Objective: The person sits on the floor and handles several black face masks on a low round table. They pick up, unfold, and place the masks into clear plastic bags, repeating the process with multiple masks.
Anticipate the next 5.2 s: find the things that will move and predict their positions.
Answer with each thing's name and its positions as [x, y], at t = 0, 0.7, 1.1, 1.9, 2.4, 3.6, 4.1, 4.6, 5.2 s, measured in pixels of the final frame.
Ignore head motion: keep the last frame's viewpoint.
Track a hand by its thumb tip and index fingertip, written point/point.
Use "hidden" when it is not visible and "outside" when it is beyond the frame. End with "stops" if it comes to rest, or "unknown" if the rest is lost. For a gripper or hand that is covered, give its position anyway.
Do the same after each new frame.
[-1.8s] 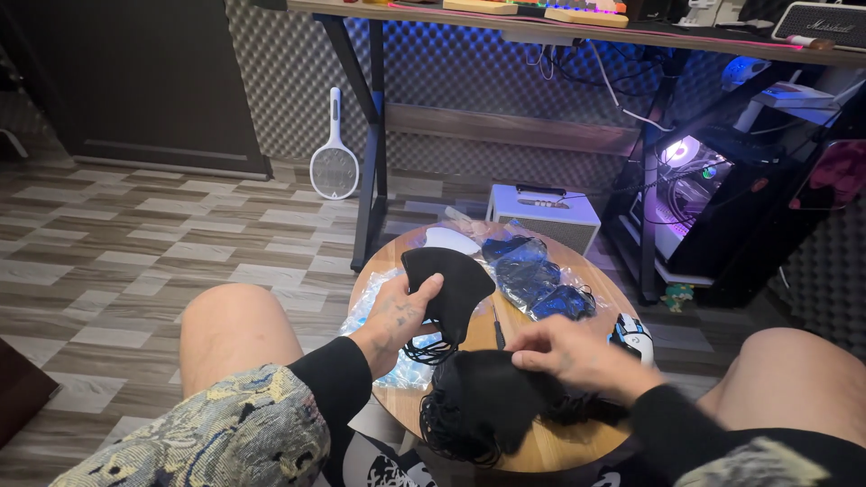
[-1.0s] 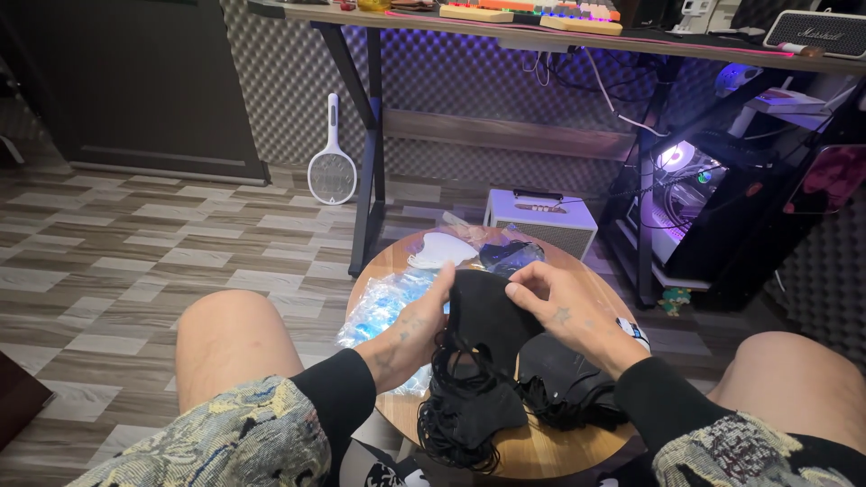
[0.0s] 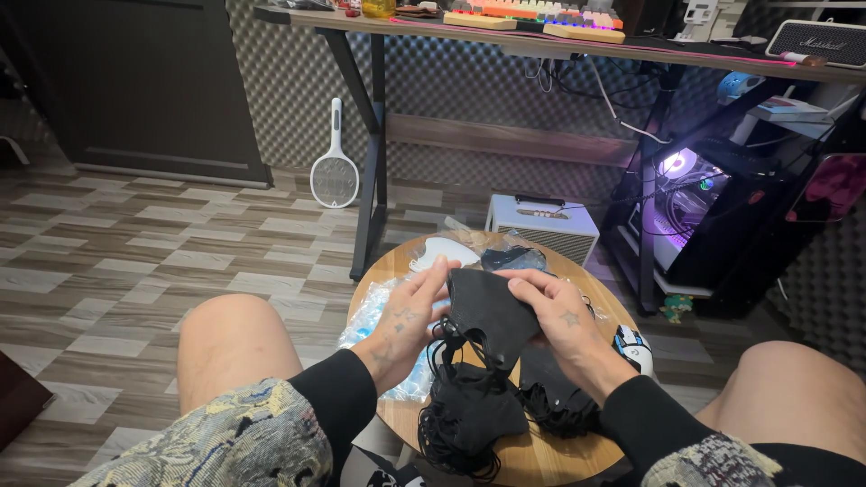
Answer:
stack of black face masks: [487, 314] [459, 300] [460, 301] [452, 306] [480, 326] [488, 318] [460, 297] [463, 294] [452, 304]
black face mask: hidden [579, 377] [579, 377] [503, 400] [488, 326] hidden hidden hidden hidden
black face mask: hidden hidden hidden hidden hidden hidden [583, 380] [583, 380] [491, 378]
left hand: [452, 255]/[466, 272] [446, 287]/[453, 290] [447, 288]/[452, 293] [445, 291]/[445, 297] [488, 302]/[484, 314] [477, 244]/[481, 267] [452, 280]/[454, 290] [447, 279]/[455, 288] [458, 293]/[449, 304]
right hand: [509, 286]/[493, 275] [500, 364]/[493, 364] [498, 396]/[507, 385] [513, 359]/[510, 371] [504, 298]/[505, 286] [508, 283]/[494, 282] [515, 344]/[504, 351] [500, 399]/[511, 387] [499, 346]/[498, 346]

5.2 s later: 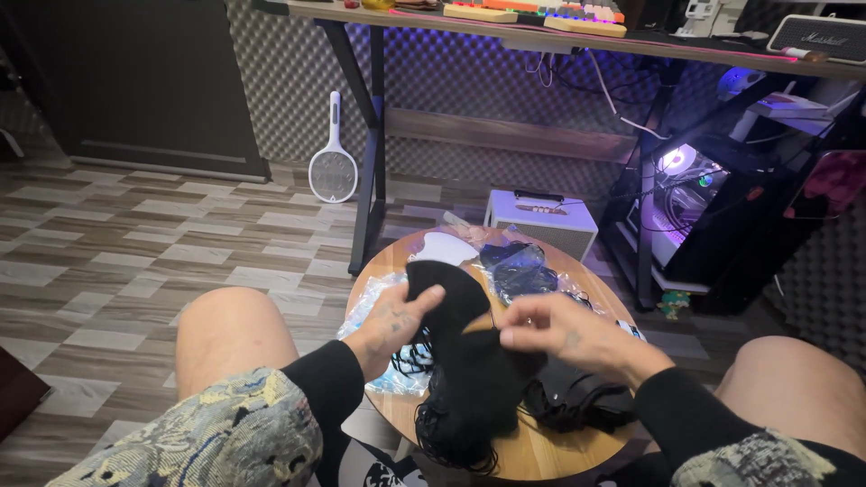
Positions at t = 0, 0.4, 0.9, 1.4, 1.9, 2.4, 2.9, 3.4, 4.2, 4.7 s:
stack of black face masks: [449, 298] [482, 318] [486, 311] [516, 323] [537, 340] [528, 340] [512, 298] [548, 276] [552, 279] [546, 273]
black face mask: [487, 371] [489, 317] hidden hidden hidden hidden hidden hidden hidden hidden
clear plastic bag: hidden hidden hidden hidden [405, 321] [404, 312] [445, 271] [464, 275] [453, 282] [467, 307]
left hand: [455, 286]/[446, 297] [493, 297]/[493, 315] [490, 280]/[491, 290] [489, 304]/[492, 322] [358, 335]/[350, 336] [364, 297]/[361, 286] [446, 246]/[419, 229] [457, 269]/[433, 250] [460, 277]/[470, 238] [483, 288]/[506, 251]
right hand: [495, 339]/[495, 339] [505, 301]/[507, 285] [503, 285]/[502, 279] [519, 315]/[535, 339] [545, 335]/[558, 354] [533, 335]/[555, 358] [515, 281]/[497, 298] [552, 261]/[552, 278] [551, 273]/[555, 270] [544, 274]/[524, 264]

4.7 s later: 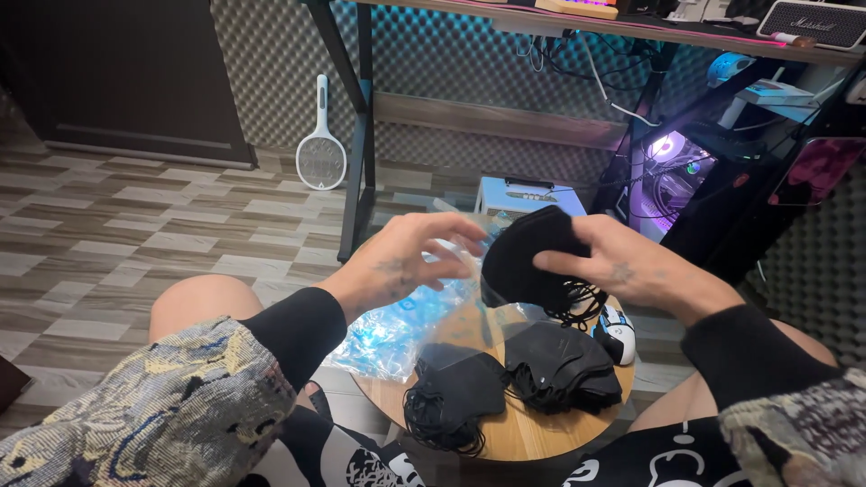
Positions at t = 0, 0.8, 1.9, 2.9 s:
stack of black face masks: [533, 260] [491, 305] [480, 277] [538, 279]
clear plastic bag: [453, 295] [459, 339] [486, 284] [537, 261]
left hand: [469, 276]/[493, 237] [480, 302]/[504, 242] [502, 262]/[486, 265] [506, 272]/[501, 257]
right hand: [531, 261]/[511, 251] [507, 306]/[490, 302] [502, 270]/[497, 267] [561, 278]/[550, 270]

